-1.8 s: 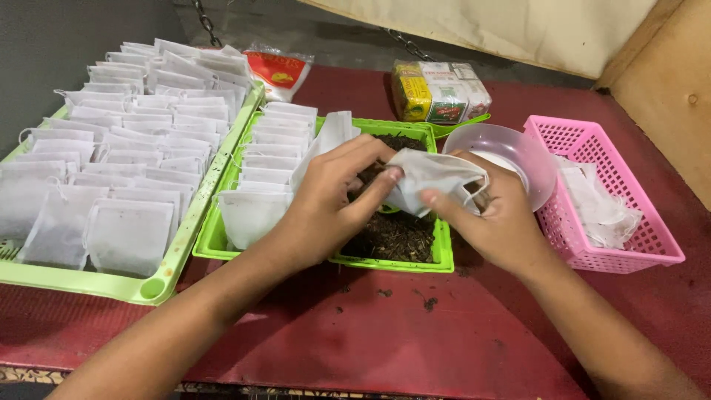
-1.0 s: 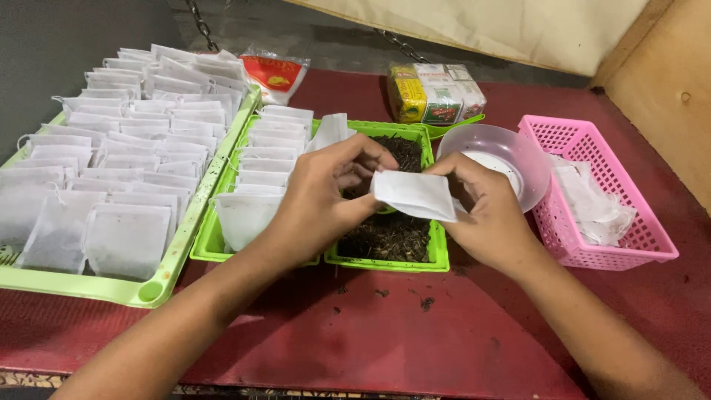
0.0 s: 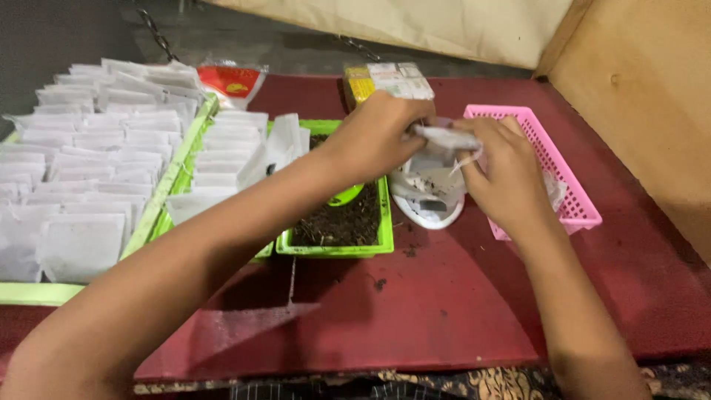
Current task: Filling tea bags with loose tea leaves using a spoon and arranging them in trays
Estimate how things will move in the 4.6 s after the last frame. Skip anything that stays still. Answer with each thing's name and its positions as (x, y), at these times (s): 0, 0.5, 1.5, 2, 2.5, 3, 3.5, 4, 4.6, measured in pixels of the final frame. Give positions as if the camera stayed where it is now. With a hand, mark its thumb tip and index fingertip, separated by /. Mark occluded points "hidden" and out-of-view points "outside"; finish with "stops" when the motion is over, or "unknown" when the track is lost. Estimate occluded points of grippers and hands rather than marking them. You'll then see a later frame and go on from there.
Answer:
white drawstring tea bag: (442, 150) (433, 148) (428, 144) stops
left hand: (422, 139)/(431, 126) (431, 127)/(424, 119) (408, 173)/(406, 151) (412, 174)/(412, 151) (402, 176)/(414, 148) (398, 193)/(413, 144) (397, 194)/(413, 151) (396, 183)/(414, 152) (395, 186)/(413, 153)
right hand: (461, 151)/(451, 131) (460, 156)/(467, 127) (444, 167)/(444, 157) (444, 174)/(444, 156) stops

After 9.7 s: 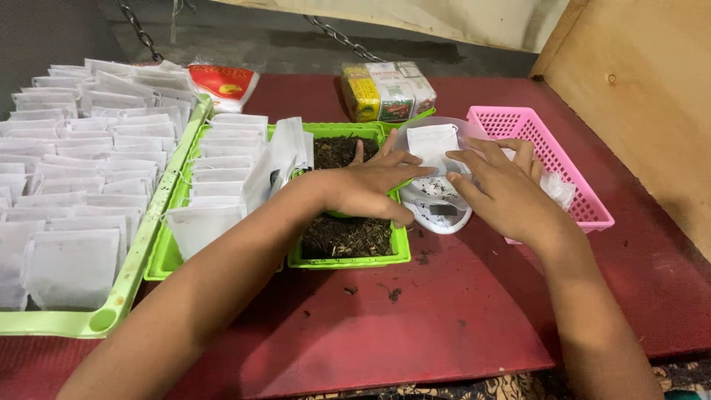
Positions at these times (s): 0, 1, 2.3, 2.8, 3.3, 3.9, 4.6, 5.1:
white drawstring tea bag: (432, 148) (432, 148) (435, 159) (435, 154) (401, 170) (276, 175) (271, 200) (266, 234)
left hand: (406, 229)/(428, 177) (406, 225)/(426, 172) (424, 179)/(429, 162) (436, 160)/(441, 108) (379, 178)/(381, 176) (269, 171)/(252, 152) (257, 214)/(230, 213) (263, 214)/(260, 200)
right hand: (454, 178)/(449, 157) (455, 181)/(451, 160) (452, 179)/(453, 169) (456, 159)/(450, 160) (436, 171)/(434, 170) (441, 175)/(429, 168) (458, 164)/(447, 154) (454, 162)/(441, 158)

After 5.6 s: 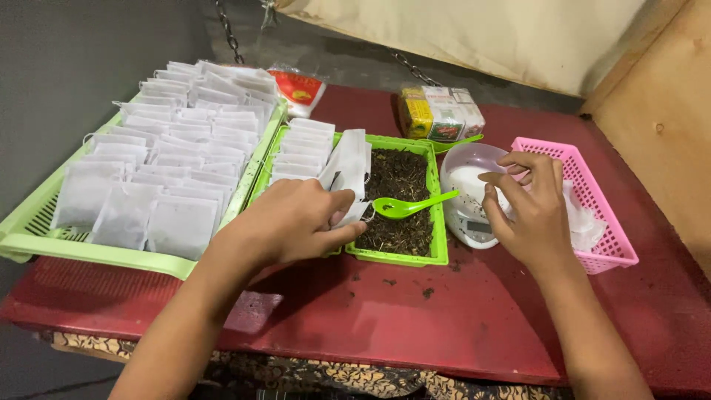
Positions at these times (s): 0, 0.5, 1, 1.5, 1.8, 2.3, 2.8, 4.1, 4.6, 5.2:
white drawstring tea bag: (350, 217) (357, 220) (364, 222) (365, 216) (373, 225) (370, 200) stops
white drawstring tea bag: hidden hidden (549, 192) (565, 169) (557, 173) (498, 192) (440, 201) (396, 150) (386, 165) (401, 177)
green plastic spoon: (410, 207) (410, 207) (410, 207) (410, 207) (410, 207) (410, 207) (410, 207) (421, 190) (423, 186) (441, 185)
left hand: (358, 231)/(329, 224) (365, 236)/(329, 228) (365, 208)/(336, 209) (370, 212)/(355, 208) (391, 230)/(381, 214) (409, 253)/(407, 244) (426, 211)/(422, 163) (376, 151)/(397, 139) (386, 146)/(365, 108) (392, 159)/(413, 135)
right hand: (492, 184)/(484, 180) (586, 210)/(562, 196) (562, 211)/(563, 223) (603, 172)/(586, 146) (556, 184)/(578, 142) (528, 182)/(526, 172) (474, 191)/(464, 187) (450, 203)/(442, 195) (446, 203)/(444, 189) (459, 198)/(462, 203)

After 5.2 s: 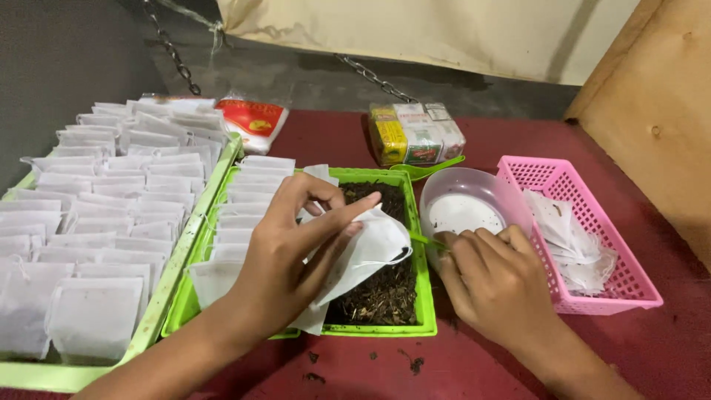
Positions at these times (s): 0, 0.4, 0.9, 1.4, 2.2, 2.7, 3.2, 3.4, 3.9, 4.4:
white drawstring tea bag: (367, 244) (393, 270) (388, 272) (404, 274) (404, 277) (402, 276) (389, 260) (380, 240) (373, 235) (376, 235)
green plastic spoon: (422, 239) (434, 253) (441, 254) (441, 254) (441, 254) (441, 254) (427, 258) (414, 263) (414, 213) (411, 240)
left hand: (351, 226)/(376, 194) (383, 261)/(406, 234) (392, 267)/(417, 254) (421, 323)/(434, 260) (390, 305)/(421, 232) (392, 295)/(425, 237) (385, 278)/(401, 223) (376, 270)/(383, 203) (364, 256)/(371, 194) (366, 252)/(373, 191)
right hand: (446, 251)/(450, 257) (446, 259)/(450, 236) (440, 296)/(426, 283) (429, 282)/(426, 278) (423, 280)/(418, 267) (416, 286)/(417, 275) (422, 270)/(432, 244) (423, 267)/(430, 261) (453, 243)/(445, 229) (430, 259)/(425, 253)

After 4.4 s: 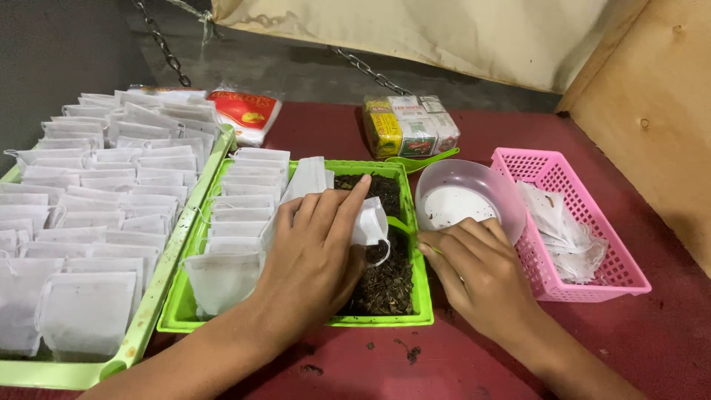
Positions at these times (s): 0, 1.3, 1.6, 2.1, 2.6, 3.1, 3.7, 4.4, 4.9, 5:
white drawstring tea bag: (369, 224) (360, 227) (361, 230) (361, 233) (371, 246) (372, 246) (375, 248) (368, 245) (380, 242) (387, 237)
green plastic spoon: (404, 228) (420, 223) (421, 217) (427, 224) (416, 231) (406, 230) (403, 231) (403, 228) (427, 208) (431, 212)
left hand: (359, 242)/(365, 179) (360, 250)/(360, 190) (362, 250)/(362, 193) (360, 251)/(361, 199) (372, 275)/(375, 209) (372, 271)/(378, 201) (366, 258)/(379, 216) (373, 265)/(377, 208) (388, 248)/(413, 207) (406, 239)/(416, 208)
right hand: (423, 248)/(418, 241) (455, 226)/(443, 219) (462, 219)/(450, 212) (495, 212)/(467, 217) (469, 250)/(452, 237) (429, 262)/(431, 245) (427, 252)/(435, 248) (434, 256)/(445, 252) (482, 235)/(494, 233) (482, 239)/(497, 241)

